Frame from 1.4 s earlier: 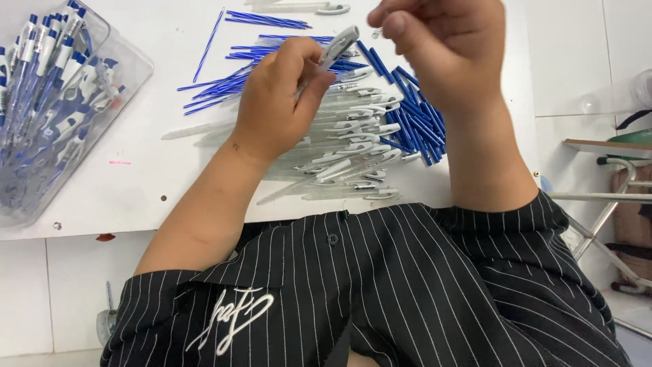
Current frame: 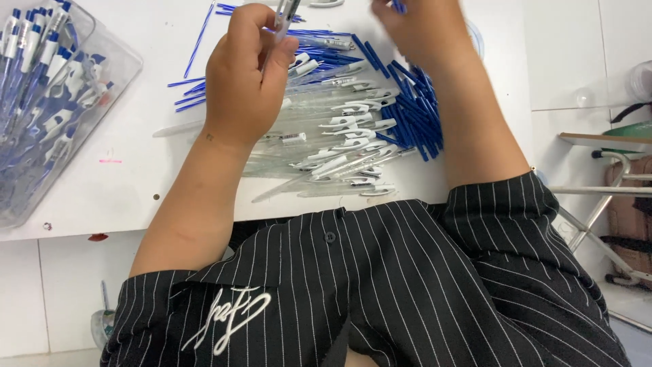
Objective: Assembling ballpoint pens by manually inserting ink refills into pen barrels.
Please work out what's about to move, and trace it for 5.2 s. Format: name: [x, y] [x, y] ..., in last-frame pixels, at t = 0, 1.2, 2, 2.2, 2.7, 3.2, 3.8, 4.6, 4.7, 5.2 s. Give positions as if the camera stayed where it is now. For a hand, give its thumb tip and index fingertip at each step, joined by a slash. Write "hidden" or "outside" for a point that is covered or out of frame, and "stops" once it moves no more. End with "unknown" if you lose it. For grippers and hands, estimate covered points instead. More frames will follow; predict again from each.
clear pen barrel with white clip: [279, 25] [286, 37] [301, 44] [314, 58] [316, 57] [302, 42] [308, 52] stops
blue pen plunger tube: hidden hidden hidden hidden hidden hidden outside [381, 8] [378, 9] [359, 28]
left hand: [289, 38]/[276, 33] [290, 49]/[279, 41] [306, 64]/[297, 45] [318, 75]/[309, 55] [319, 76]/[310, 57] [305, 61]/[296, 45] [312, 67]/[301, 55] [314, 71]/[308, 56] [313, 71]/[306, 54] [309, 69]/[301, 59]
right hand: [377, 3]/outside [362, 35]/[348, 35] outside outside [370, 10]/outside outside outside outside outside [371, 6]/[368, 20]

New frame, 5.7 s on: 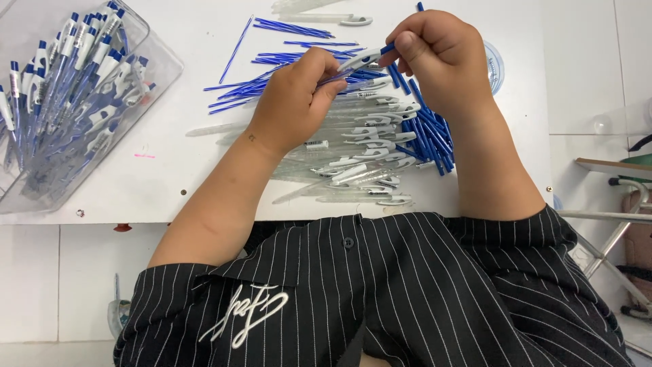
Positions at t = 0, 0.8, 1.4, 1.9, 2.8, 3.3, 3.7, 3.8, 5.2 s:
clear pen barrel with white clip: [340, 71] [339, 65] [345, 69] [306, 33] hidden hidden hidden hidden hidden
clear pen barrel with white clip: [328, 18] [328, 18] [328, 18] [328, 18] [328, 18] [337, 17] [312, 15] [296, 7] [284, 25]
left hand: [342, 84]/[333, 77] [340, 78]/[330, 73] [340, 85]/[331, 80] [300, 53]/[294, 40] [292, 23]/outside [316, 39]/[316, 18] [290, 42]/[306, 7] [281, 30]/[290, 9] [284, 30]/[288, 25]
right hand: [401, 35]/[391, 43] [390, 43]/[386, 41] [391, 48]/[383, 74] [428, 18]/[403, 36] [368, 33]/[372, 33] [387, 19]/[388, 31] unknown

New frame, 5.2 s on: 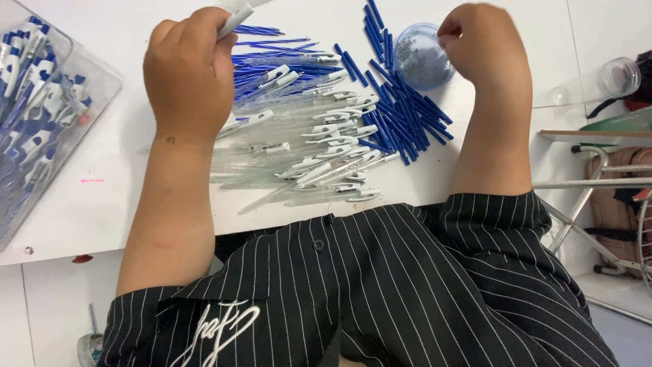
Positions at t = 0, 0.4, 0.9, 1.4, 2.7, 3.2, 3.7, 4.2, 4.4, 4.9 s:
clear pen barrel with white clip: [222, 31] [225, 34] [225, 35] [258, 57] [227, 36] [226, 40] [244, 48] [244, 50] [247, 50] [259, 56]
thin blue ink refill: hidden hidden hidden hidden hidden [301, 3] [275, 9] hidden hidden hidden
blue pen plunger tube: [356, 69] [356, 69] [356, 69] [356, 69] [356, 69] [356, 69] [356, 69] [356, 69] [347, 59] [343, 32]
small metal spring: hidden hidden [435, 45] [321, 35] hidden hidden hidden hidden hidden hidden
left hand: [225, 35]/[227, 29] [225, 36]/[228, 32] [229, 39]/[230, 34] [272, 58]/[272, 54] [245, 41]/[243, 33] [253, 45]/[249, 30] [266, 55]/[264, 48] [260, 53]/[258, 46] [262, 52]/[260, 47] [276, 65]/[276, 53]
right hand: [456, 41]/[441, 42] [454, 42]/[443, 39] [437, 51]/[428, 46] [338, 33]/[335, 32] [301, 29]/[307, 40] outside/[315, 14] outside/[280, 12] [356, 51]/[351, 57] [361, 59]/[356, 59] [346, 10]/[342, 21]

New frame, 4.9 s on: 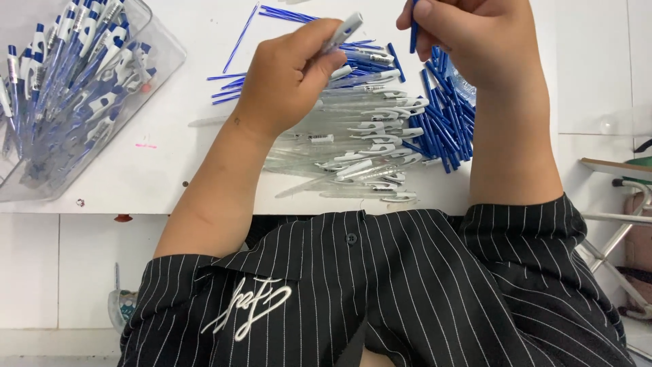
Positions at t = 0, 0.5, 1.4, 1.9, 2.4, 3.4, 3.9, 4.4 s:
clear pen barrel with white clip: [332, 43] [337, 49] [340, 53] [344, 57] [347, 59] [350, 56] [224, 10] hidden
blue pen plunger tube: [414, 29] [386, 14] [375, 32] [378, 35] [382, 39] hidden hidden hidden
left hand: [338, 55]/[341, 43] [344, 60]/[352, 46] [344, 63]/[344, 63] [348, 69]/[347, 69] [353, 71]/[350, 72] [356, 73]/[350, 80] [239, 15]/outside unknown
right hand: [417, 8]/[411, 18] outside [378, 11]/[379, 42] [378, 7]/[392, 53] outside/[395, 58] [384, 4]/[393, 58] outside/[448, 17] [428, 40]/[429, 40]

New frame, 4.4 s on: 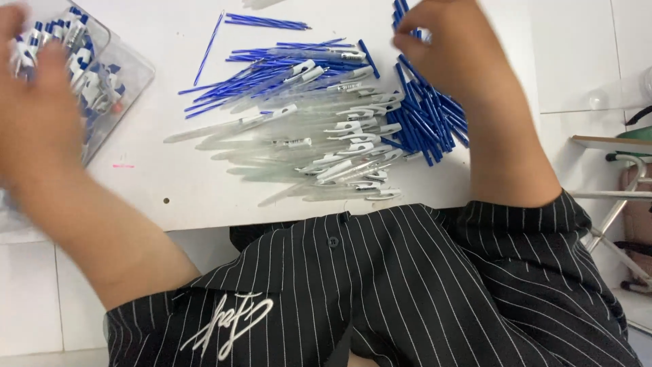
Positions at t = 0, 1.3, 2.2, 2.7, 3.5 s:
clear pen barrel with white clip: [321, 53] [302, 43] [307, 51] [311, 53] [332, 67]
right hand: [397, 35]/[399, 34] [494, 47]/[482, 46] [487, 43]/[477, 42] [464, 47]/[456, 44] [367, 25]/[364, 18]

